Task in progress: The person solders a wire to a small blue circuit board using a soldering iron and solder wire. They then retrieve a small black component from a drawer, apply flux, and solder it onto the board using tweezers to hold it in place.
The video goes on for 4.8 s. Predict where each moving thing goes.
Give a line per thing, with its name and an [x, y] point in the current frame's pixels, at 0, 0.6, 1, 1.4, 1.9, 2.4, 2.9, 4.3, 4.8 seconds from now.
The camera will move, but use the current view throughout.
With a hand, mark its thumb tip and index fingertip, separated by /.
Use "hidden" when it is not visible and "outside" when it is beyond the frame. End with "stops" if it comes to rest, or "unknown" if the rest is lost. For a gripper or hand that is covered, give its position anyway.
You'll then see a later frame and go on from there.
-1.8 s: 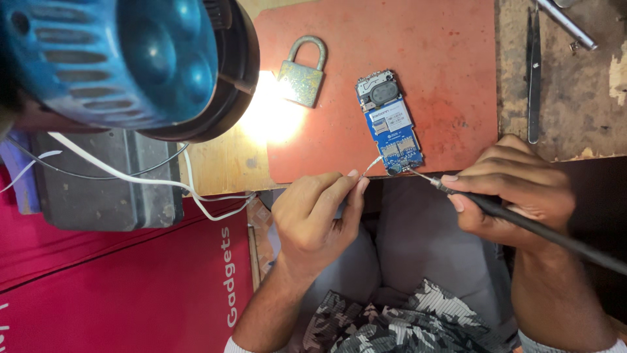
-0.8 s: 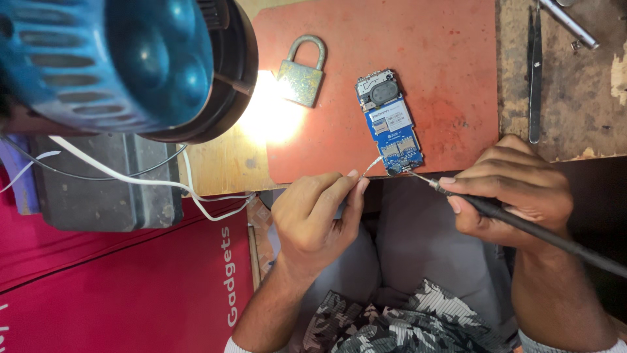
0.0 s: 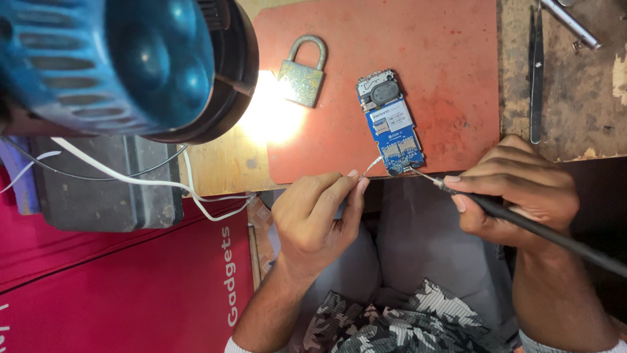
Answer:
piece of solder wire: [366, 171] [366, 170] [367, 171] [366, 171] [296, 144] [222, 155] stops
left hand: [360, 179]/[353, 175] [359, 179]/[351, 174] [360, 179]/[353, 174] [360, 179]/[352, 174] [292, 158]/[287, 144] [312, 160]/[291, 140] [396, 182]/[392, 171] [390, 180]/[392, 171] [385, 181]/[392, 171]

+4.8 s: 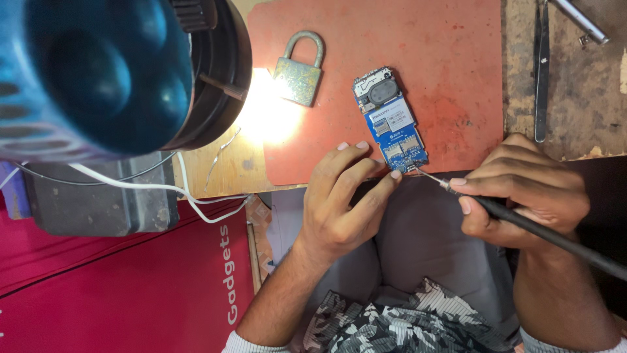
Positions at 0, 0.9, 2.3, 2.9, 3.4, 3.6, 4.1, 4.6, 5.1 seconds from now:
wooden drawer: hidden hidden hidden [399, 170] [372, 211] [372, 219] [367, 219] stops
white and blue four-pocket component packet: hidden hidden hidden hidden [172, 255] [172, 255] [172, 255] [172, 255] [197, 228]
small white and blue component packet: hidden hidden hidden hidden [217, 234] [217, 234] [207, 235] [231, 232] [244, 225]
left hand: [386, 182]/[394, 172] [384, 182]/[394, 172] [329, 213]/[318, 197] [333, 203]/[324, 207] [341, 277]/[333, 281] [345, 291]/[337, 293] [340, 305]/[332, 298] [202, 254]/[161, 243] [201, 211]/[169, 205]
right hand: [460, 186]/[461, 179] [447, 198]/[452, 187] [609, 234]/[614, 233] [518, 257]/[528, 250] [515, 264]/[531, 244] [389, 298]/[382, 263] [237, 230]/[200, 196] [280, 245]/[228, 221] [275, 232]/[258, 220]

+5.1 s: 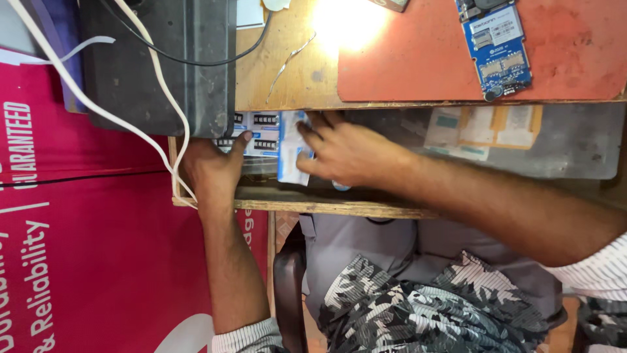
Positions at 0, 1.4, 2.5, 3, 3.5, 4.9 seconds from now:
white and blue four-pocket component packet: [253, 135] [495, 168] outside outside outside outside
small white and blue component packet: [295, 148] [320, 126] stops
black strip of small components: hidden [509, 180] [607, 34] [604, 33] [616, 1] [625, 3]
left hand: [249, 134]/[217, 123] [456, 183]/[435, 114] [585, 8]/outside [580, 42]/outside [547, 18]/outside [559, 47]/outside
right hand: [322, 165]/[307, 150] [522, 155]/[510, 153] unknown

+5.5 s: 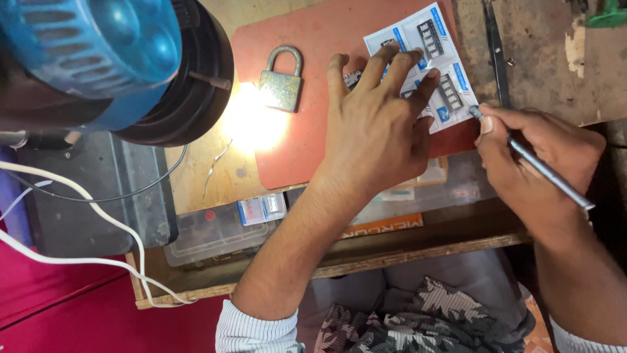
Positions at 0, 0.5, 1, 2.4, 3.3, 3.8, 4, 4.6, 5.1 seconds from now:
white and blue four-pocket component packet: [421, 73] [422, 73] hidden [348, 217] [208, 240] [208, 234] stops
silver craft knife: [534, 161] [587, 129] hidden [545, 30] stops
black strip of small components: [450, 93] [449, 95] hidden [371, 221] [391, 214] [383, 229] [392, 220] [388, 217] [390, 222]
right hand: [485, 115]/[489, 103] [526, 99]/[536, 79] unknown

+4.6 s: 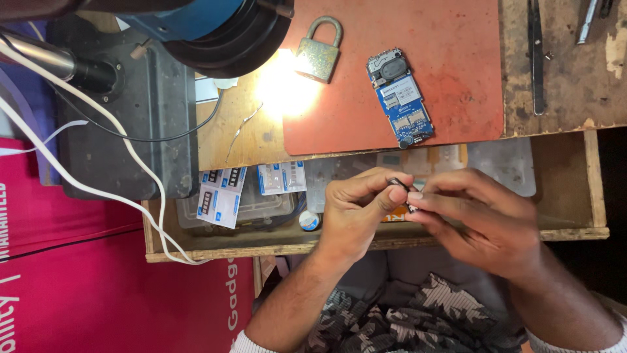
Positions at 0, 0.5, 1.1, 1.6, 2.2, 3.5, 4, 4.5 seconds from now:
black strip of small components: [404, 193] [406, 199] [415, 207] [422, 209] [426, 207] [425, 202] [426, 204] [428, 226]
left hand: [400, 193]/[407, 182] [398, 202]/[407, 186] [413, 222]/[418, 202] [413, 216]/[420, 205] [419, 215]/[427, 208] [412, 205]/[429, 202] [413, 203]/[433, 209] [415, 217]/[423, 234]
right hand: [416, 214]/[417, 193] [422, 221]/[424, 193] [426, 218]/[420, 190] [429, 212]/[432, 197] [436, 206]/[447, 201] [434, 207]/[443, 192] [428, 207]/[440, 186] [446, 222]/[435, 213]

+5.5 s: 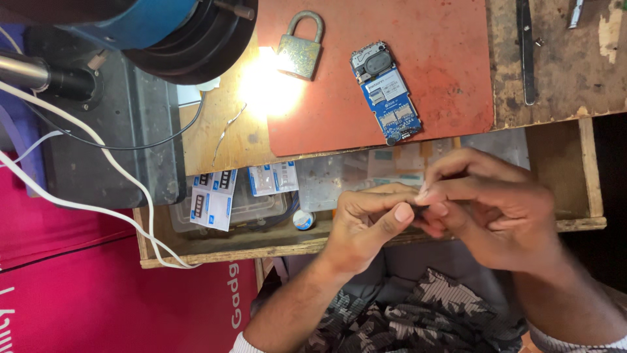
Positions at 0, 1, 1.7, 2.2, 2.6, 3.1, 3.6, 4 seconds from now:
black strip of small components: [419, 211] [407, 210] [424, 223] [417, 216] [417, 217] [415, 214] [411, 199] [406, 190]
left hand: [407, 211]/[427, 202] [401, 218]/[401, 219] [413, 230]/[405, 226] [404, 222]/[415, 207] [403, 222]/[414, 209] [404, 220]/[415, 208] [399, 203]/[412, 200] [393, 202]/[403, 189]
right hand: [433, 207]/[424, 194] [419, 221]/[415, 201] [427, 215]/[426, 199] [419, 217]/[433, 204] [422, 225]/[430, 216] [416, 225]/[422, 212] [415, 211]/[422, 202] [409, 202]/[414, 191]

